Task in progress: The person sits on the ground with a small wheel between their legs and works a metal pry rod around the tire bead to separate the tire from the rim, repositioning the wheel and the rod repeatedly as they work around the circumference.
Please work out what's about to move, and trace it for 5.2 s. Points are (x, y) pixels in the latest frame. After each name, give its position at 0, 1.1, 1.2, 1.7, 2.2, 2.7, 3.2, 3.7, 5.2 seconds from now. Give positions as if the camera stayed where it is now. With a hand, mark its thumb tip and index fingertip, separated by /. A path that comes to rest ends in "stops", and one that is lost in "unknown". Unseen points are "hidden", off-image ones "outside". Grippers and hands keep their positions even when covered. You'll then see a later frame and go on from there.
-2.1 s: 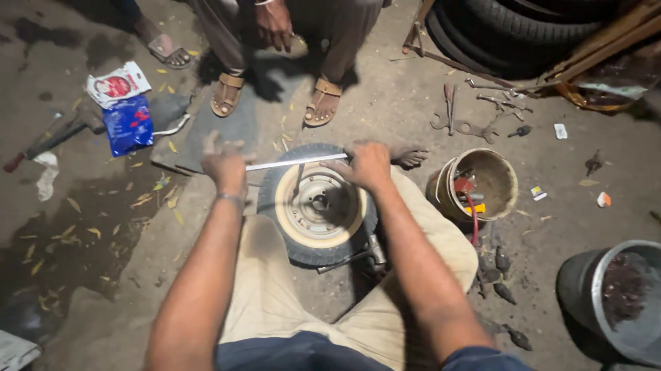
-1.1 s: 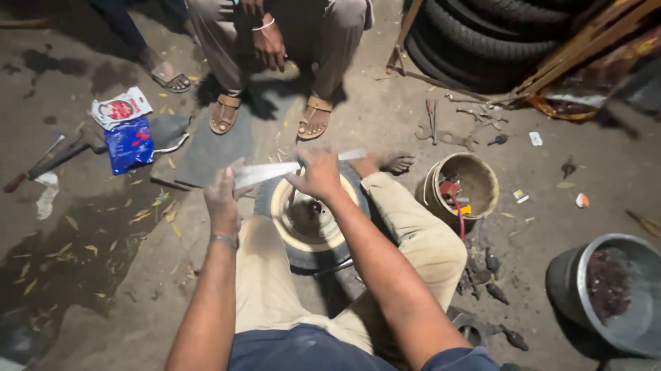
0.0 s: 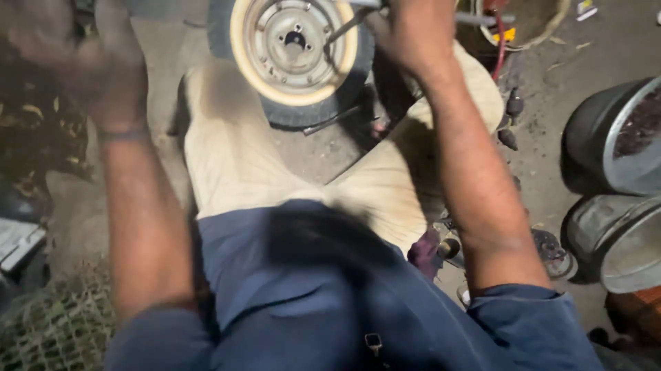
metal T-handle socket wrench: (380, 5) (390, 4) (384, 10) (351, 25) (357, 30) (348, 13) (378, 15) (352, 40) (345, 15)
left hand: (134, 11)/(116, 5) (243, 52)/(244, 46) (250, 57)/(250, 51) (364, 30)/outside (397, 52)/(400, 46) (365, 2)/outside outside (387, 35)/(419, 11) outside
right hand: (367, 24)/(379, 4) (372, 12)/outside (371, 13)/outside (378, 36)/(369, 22) (434, 14)/outside (368, 94)/(380, 64) (362, 101)/(385, 61) (423, 47)/(445, 1) (404, 66)/(408, 71)

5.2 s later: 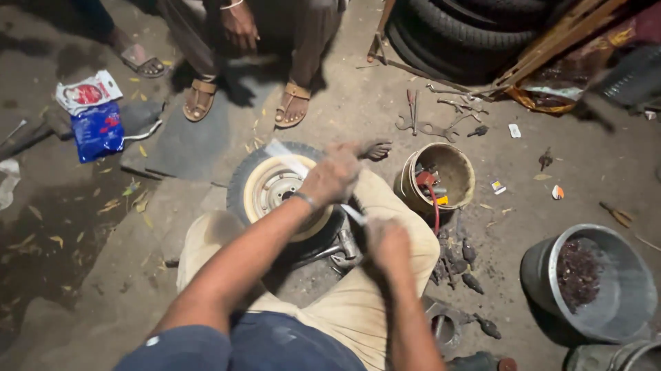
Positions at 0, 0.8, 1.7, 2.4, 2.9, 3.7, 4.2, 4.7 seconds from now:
metal T-handle socket wrench: (320, 185) (319, 192) (331, 188) (331, 193) (336, 202) (272, 207) (251, 192) (237, 185)
left hand: (357, 175)/(364, 169) (312, 203)/(307, 203) (342, 131)/(328, 130) (339, 129)/(337, 128) (265, 200)/(262, 195) (262, 219)/(274, 210) (248, 183)/(244, 178) (248, 177)/(243, 163)
right hand: (362, 218)/(366, 222) (369, 164)/(370, 161) (334, 221)/(337, 234) (320, 222)/(325, 230) (338, 236)/(338, 231) (297, 235)/(296, 229) (268, 226)/(260, 226) (313, 229)/(311, 233)

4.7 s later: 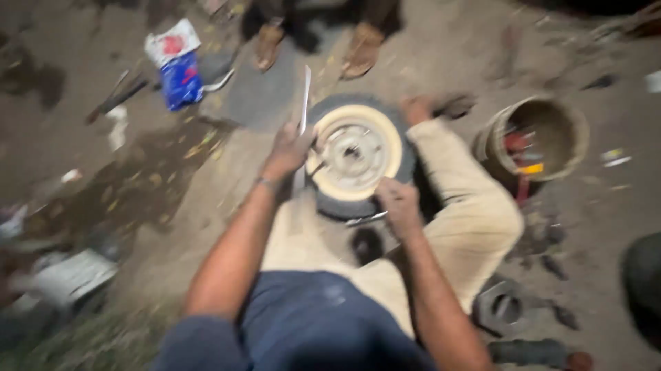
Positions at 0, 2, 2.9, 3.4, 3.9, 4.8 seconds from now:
metal T-handle socket wrench: (303, 139) (320, 133) (327, 129) (305, 132) (320, 131) (327, 139)
left hand: (313, 131)/(309, 115) (336, 137)/(335, 128) (341, 150)/(353, 120) (304, 116)/(280, 101) (323, 113)/(317, 114) (335, 129)/(319, 96)
right hand: (377, 190)/(375, 194) (373, 198)/(381, 187) (365, 195)/(373, 189) (368, 191)/(374, 185) (369, 185)/(374, 180) (364, 184)/(370, 181)

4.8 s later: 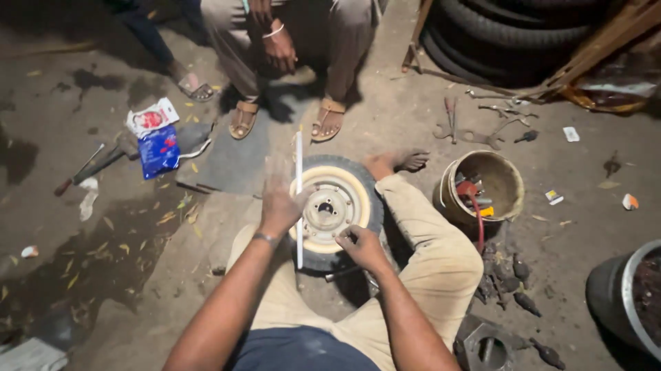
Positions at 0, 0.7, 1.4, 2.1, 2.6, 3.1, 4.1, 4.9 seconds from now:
metal T-handle socket wrench: (299, 200) (288, 204) (306, 189) (301, 193) (291, 218) (287, 203) (292, 199) (280, 192)
left hand: (306, 191)/(290, 162) (319, 200)/(306, 202) (309, 182)/(311, 175) (260, 149)/(257, 153) (291, 228)/(292, 214) (251, 147)/(250, 146) (281, 229)/(281, 194) (217, 192)/(220, 186)
right hand: (338, 241)/(343, 237) (380, 199)/(372, 201) (346, 218)/(351, 216) (356, 217)/(361, 220) (321, 219)/(319, 214) (322, 226)/(330, 233) (332, 194)/(332, 194) (309, 169)/(323, 159)

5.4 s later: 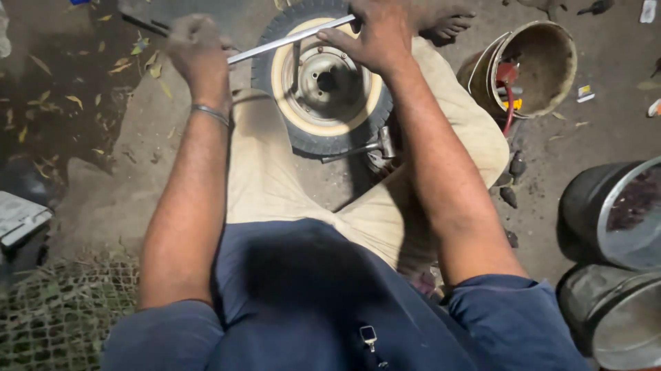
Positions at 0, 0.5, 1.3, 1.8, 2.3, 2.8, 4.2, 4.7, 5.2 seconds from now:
metal T-handle socket wrench: (296, 38) (334, 46) (455, 35) (462, 11) (416, 48) (391, 52) (390, 72) (375, 65) (381, 23)
left hand: (209, 21)/(212, 18) (183, 90)/(184, 82) (112, 177)/(100, 175) (0, 233)/(12, 223) (378, 42)/(353, 12) (405, 45)/(417, 40) (445, 9)/outside (418, 56)/(414, 48) (427, 46)/(424, 29)
right hand: (324, 40)/(351, 22) (354, 64)/(359, 44) (450, 55)/(457, 40) (451, 28)/(470, 19) (414, 78)/(407, 66) (466, 16)/(474, 15) (385, 105)/(411, 78) (449, 22)/(446, 31) (418, 75)/(431, 55)

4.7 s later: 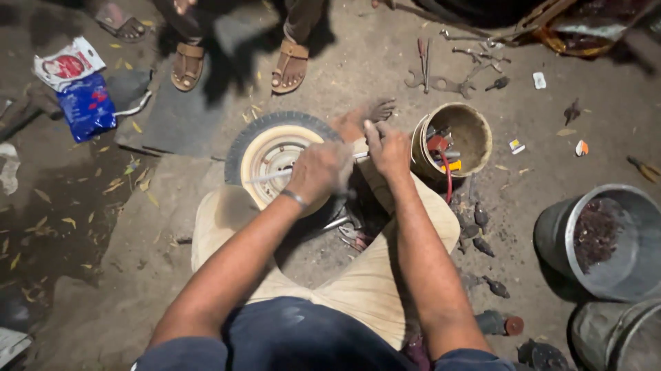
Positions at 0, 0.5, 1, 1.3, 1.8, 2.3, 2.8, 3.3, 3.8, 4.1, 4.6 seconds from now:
metal T-handle socket wrench: (320, 165) (324, 132) (330, 137) (350, 155) (309, 138) (341, 143) (308, 146) (333, 166) (321, 160) (318, 151) (312, 138)
left hand: (351, 155)/(346, 149) (363, 143)/(358, 131) (351, 116)/(346, 102) (372, 134)/(373, 114) (342, 129)/(338, 110) (345, 117)/(347, 108) (333, 151)/(328, 134) (351, 109)/(343, 79) (305, 190)/(307, 160) (281, 174)/(279, 175) (280, 52)/(270, 59)
right hand: (369, 128)/(371, 133) (351, 170)/(358, 154) (335, 180)/(354, 158) (354, 178)/(368, 158) (369, 167)/(367, 167) (349, 188)/(361, 185) (349, 98)/(357, 86) (329, 207)/(330, 214) (363, 137)/(363, 136) (364, 98)/(364, 105) (353, 178)/(359, 190)

